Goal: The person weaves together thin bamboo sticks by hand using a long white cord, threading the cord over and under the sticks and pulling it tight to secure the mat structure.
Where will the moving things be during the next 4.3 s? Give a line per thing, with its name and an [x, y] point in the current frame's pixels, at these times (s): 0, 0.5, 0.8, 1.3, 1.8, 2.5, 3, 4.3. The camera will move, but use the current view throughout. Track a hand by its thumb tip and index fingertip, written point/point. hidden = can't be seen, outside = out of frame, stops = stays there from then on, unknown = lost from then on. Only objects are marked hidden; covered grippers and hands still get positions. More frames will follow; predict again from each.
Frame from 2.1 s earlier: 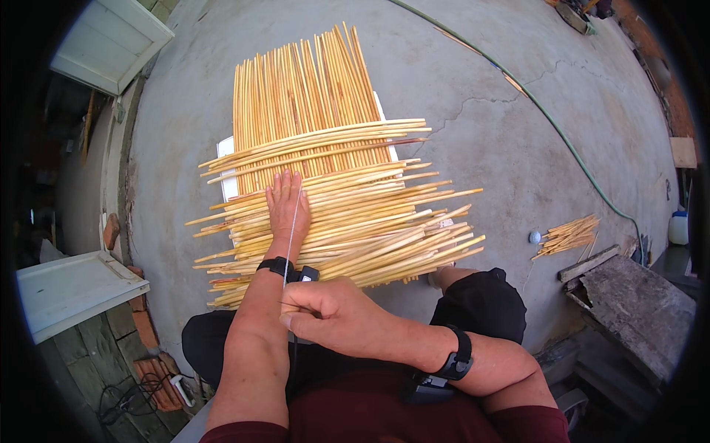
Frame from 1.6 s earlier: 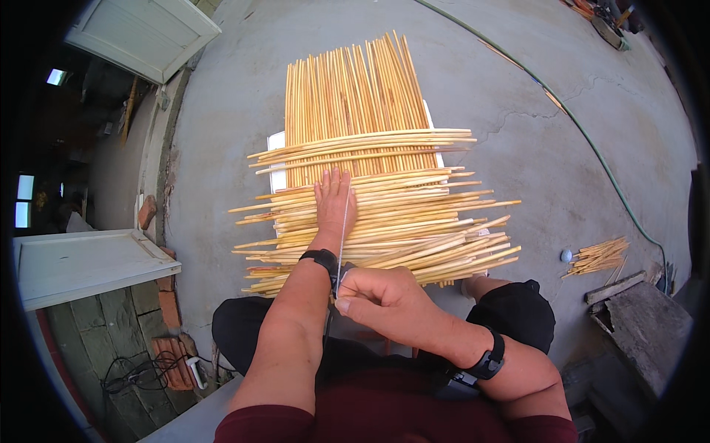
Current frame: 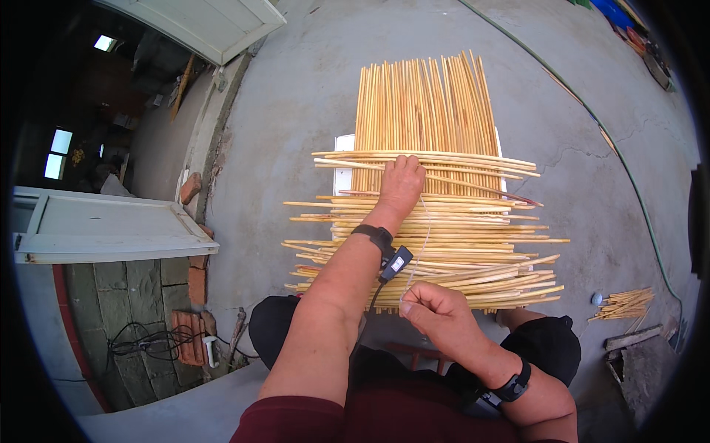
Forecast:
red-tipped bamboo stick: [427, 176] [373, 146] [389, 180] [398, 180] [419, 108] [442, 186] stops
white cord with needle: [427, 238] [433, 252] [439, 243] [438, 247] [431, 253] [430, 241] [424, 243] [419, 244]
left hand: [416, 178]/[418, 176] [389, 146]/[391, 149] [392, 176]/[396, 179] [393, 177]/[397, 180] [413, 127]/[419, 115] [429, 188]/[440, 179] [419, 187]/[423, 183] [411, 188]/[414, 187]
right hand: [401, 306]/[403, 315] [398, 320]/[401, 329] [389, 315]/[395, 320] [386, 317]/[391, 320] [389, 324]/[394, 330] [397, 320]/[401, 326] [397, 323]/[400, 327] [384, 333]/[389, 335]

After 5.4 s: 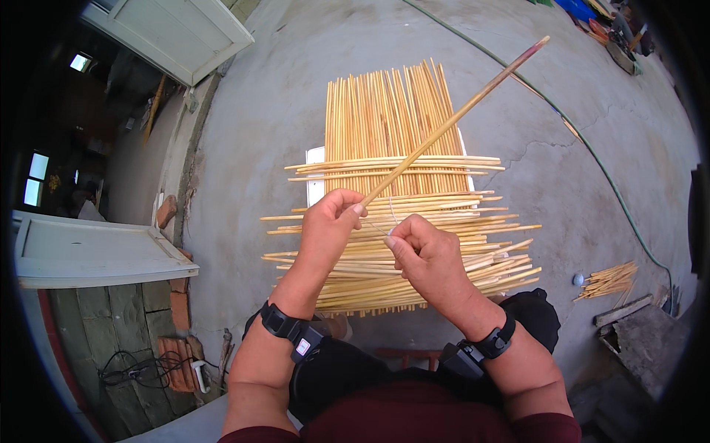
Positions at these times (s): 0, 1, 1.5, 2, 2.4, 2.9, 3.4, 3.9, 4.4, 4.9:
red-tipped bamboo stick: [386, 183] [380, 180] [376, 180] [391, 182] [393, 182] [407, 190] [417, 211] [426, 215] [407, 230] [381, 186]
white cord with needle: [393, 215] [382, 213] [382, 213] [386, 215] [386, 212] [388, 209] [404, 232] [413, 235] [413, 231] [391, 246]
left hand: [359, 204]/[361, 200] [363, 206]/[365, 211] [361, 205]/[364, 210] [370, 211]/[373, 216] [372, 208]/[372, 212] [374, 210]/[372, 206] [392, 221]/[390, 217] [399, 231]/[404, 226] [398, 239]/[405, 233] [362, 199]/[364, 194]
right hand: [388, 242]/[394, 242] [393, 233]/[388, 219] [394, 232]/[389, 218] [394, 230]/[391, 218] [391, 224]/[388, 216] [397, 212]/[402, 209] [403, 214]/[408, 211] [416, 202]/[418, 203] [453, 174]/[451, 182] [433, 255]/[427, 269]

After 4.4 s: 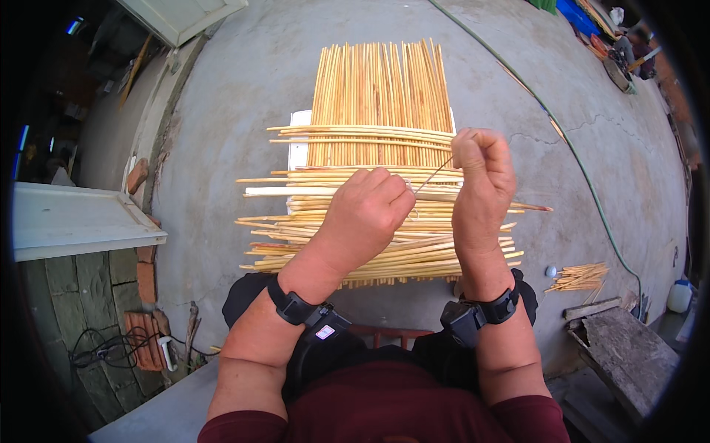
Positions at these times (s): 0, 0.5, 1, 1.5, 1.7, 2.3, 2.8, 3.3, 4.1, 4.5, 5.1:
red-tipped bamboo stick: [404, 195] [376, 149] [409, 165] [398, 155] [404, 161] [397, 162] [400, 167] stops
white cord with needle: [416, 194] [401, 202] [388, 177] [367, 197] [377, 200] [383, 233] [415, 235] [415, 241] [436, 234] [460, 231] [468, 225]
left hand: [394, 203]/[402, 198] [355, 161]/[357, 156] [375, 176]/[379, 167] [360, 162]/[363, 157] [365, 162]/[369, 157] [363, 163]/[365, 160] [361, 168]/[365, 164] [361, 167]/[365, 160] [383, 177]/[370, 152] [386, 220]/[374, 193] [401, 247]/[397, 214]
right hand: [463, 140]/[460, 147] [446, 215]/[437, 231] [388, 184]/[387, 185] [366, 246]/[375, 260] [370, 269]/[381, 280] [402, 359]/[411, 355] [474, 332]/[472, 337] [460, 335]/[461, 320] [503, 179]/[483, 167] [607, 180]/[597, 162] [580, 175]/[574, 164]

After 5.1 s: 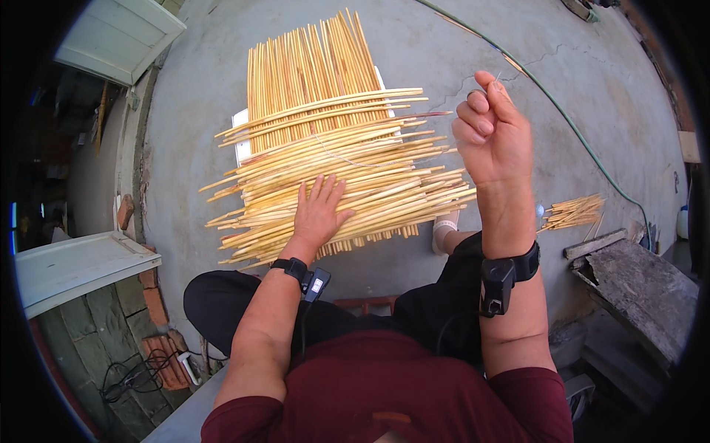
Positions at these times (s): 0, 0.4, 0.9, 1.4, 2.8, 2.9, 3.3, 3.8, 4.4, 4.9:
white cord with needle: [372, 169] [355, 160] [328, 147] [298, 137] [356, 155] [356, 159] [354, 164] [373, 172] [383, 180] [385, 180]
large bundle of bamboo sticks: [355, 216] [355, 216] [355, 216] [355, 216] [355, 216] [355, 216] [355, 216] [347, 231] [357, 245] [355, 246]
left hand: [353, 212]/[342, 181] [351, 208]/[342, 177] [329, 154]/[314, 131] [331, 159]/[315, 133] [337, 247]/[337, 215] [338, 262]/[340, 225] [330, 254]/[333, 221] [280, 235]/[282, 205] [297, 237]/[296, 205] [311, 233]/[310, 211]
right hand: [494, 83]/[480, 72] [460, 73]/[443, 61] [400, 79]/[380, 76] [363, 90]/[344, 93] [438, 72]/[415, 63] [446, 69]/[421, 58] [471, 59]/[446, 49] [370, 219]/[367, 213] [386, 256]/[386, 253] [381, 264]/[378, 259]

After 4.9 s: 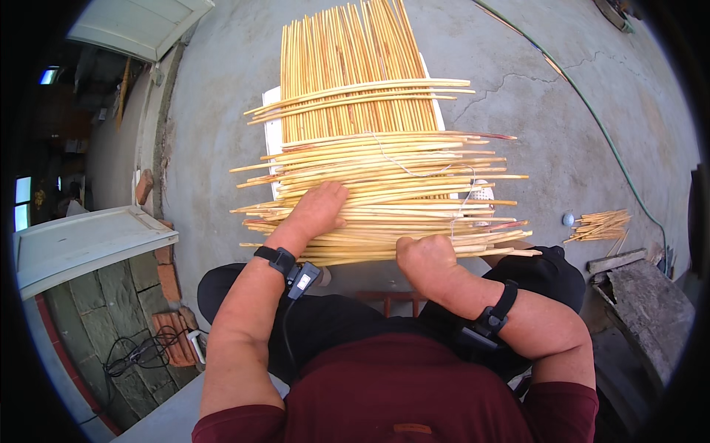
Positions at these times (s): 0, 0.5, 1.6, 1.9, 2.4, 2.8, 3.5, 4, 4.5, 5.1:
white cord with needle: [427, 174] [437, 161] [417, 148] [418, 154] [423, 160] [424, 160] [422, 162] [423, 160] [426, 166] [429, 166]
small bunch of bamboo sticks: hidden [348, 189] [234, 79] [313, 73] [349, 81] stops
pale bamboo stick: hidden hidden hidden hidden [362, 180] [316, 188] [358, 88] hidden hidden hidden
large bundle of bamboo sticks: [388, 240] [387, 239] [388, 247] [386, 256] [388, 253] [381, 247] stops
left hand: [342, 222]/[342, 199] [332, 206]/[334, 195] [216, 98]/[218, 90] [292, 83]/[291, 75] [359, 185]/[356, 177] [315, 192]/[321, 189] [335, 91]/[338, 87] [367, 221]/[370, 199] [353, 229]/[354, 224] [358, 227]/[347, 229]
right hand: [415, 262]/[413, 257] [415, 259]/[415, 255] [411, 260]/[411, 255] [410, 262]/[410, 260] [404, 267]/[404, 264] [395, 273]/[399, 262] [398, 263]/[399, 260] [405, 277]/[404, 275] [402, 279]/[399, 273] [403, 273]/[403, 269]

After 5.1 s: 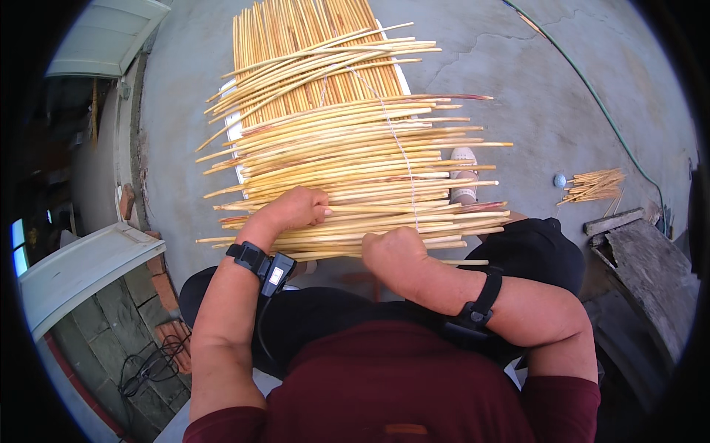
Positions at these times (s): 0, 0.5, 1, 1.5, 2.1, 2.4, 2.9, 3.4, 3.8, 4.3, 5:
white cord with needle: [397, 140] [401, 137] [398, 139] [392, 137] [386, 130] [384, 129] [383, 128] [384, 129] [375, 112] [374, 115] [377, 120]
yellow bamboo stick: hidden hidden [336, 247] [332, 221] [202, 166] [199, 59] [308, 58] [302, 54] hidden hidden hidden
large bundle of bamboo sticks: [361, 233] [361, 240] [353, 257] [348, 264] [354, 244] [349, 243] [352, 240] [351, 234] [345, 221] [342, 231] [336, 241]
left hand: [331, 213]/[321, 216] [330, 243]/[329, 232] [303, 272]/[305, 262] [327, 231]/[329, 218] [198, 169]/[205, 172] [200, 77]/[206, 66] [306, 82]/[297, 46] [313, 92]/[312, 67] [353, 267]/[359, 264] [336, 235]/[360, 222] [329, 239]/[326, 219]
right hand: [381, 258]/[381, 254] [387, 253]/[386, 243] [391, 275]/[391, 268] [377, 280]/[378, 275] [377, 262]/[376, 257] [372, 259]/[373, 256] [372, 255]/[375, 253] [374, 249]/[376, 244] [379, 214]/[379, 209] [384, 241]/[383, 235] [376, 280]/[376, 250]

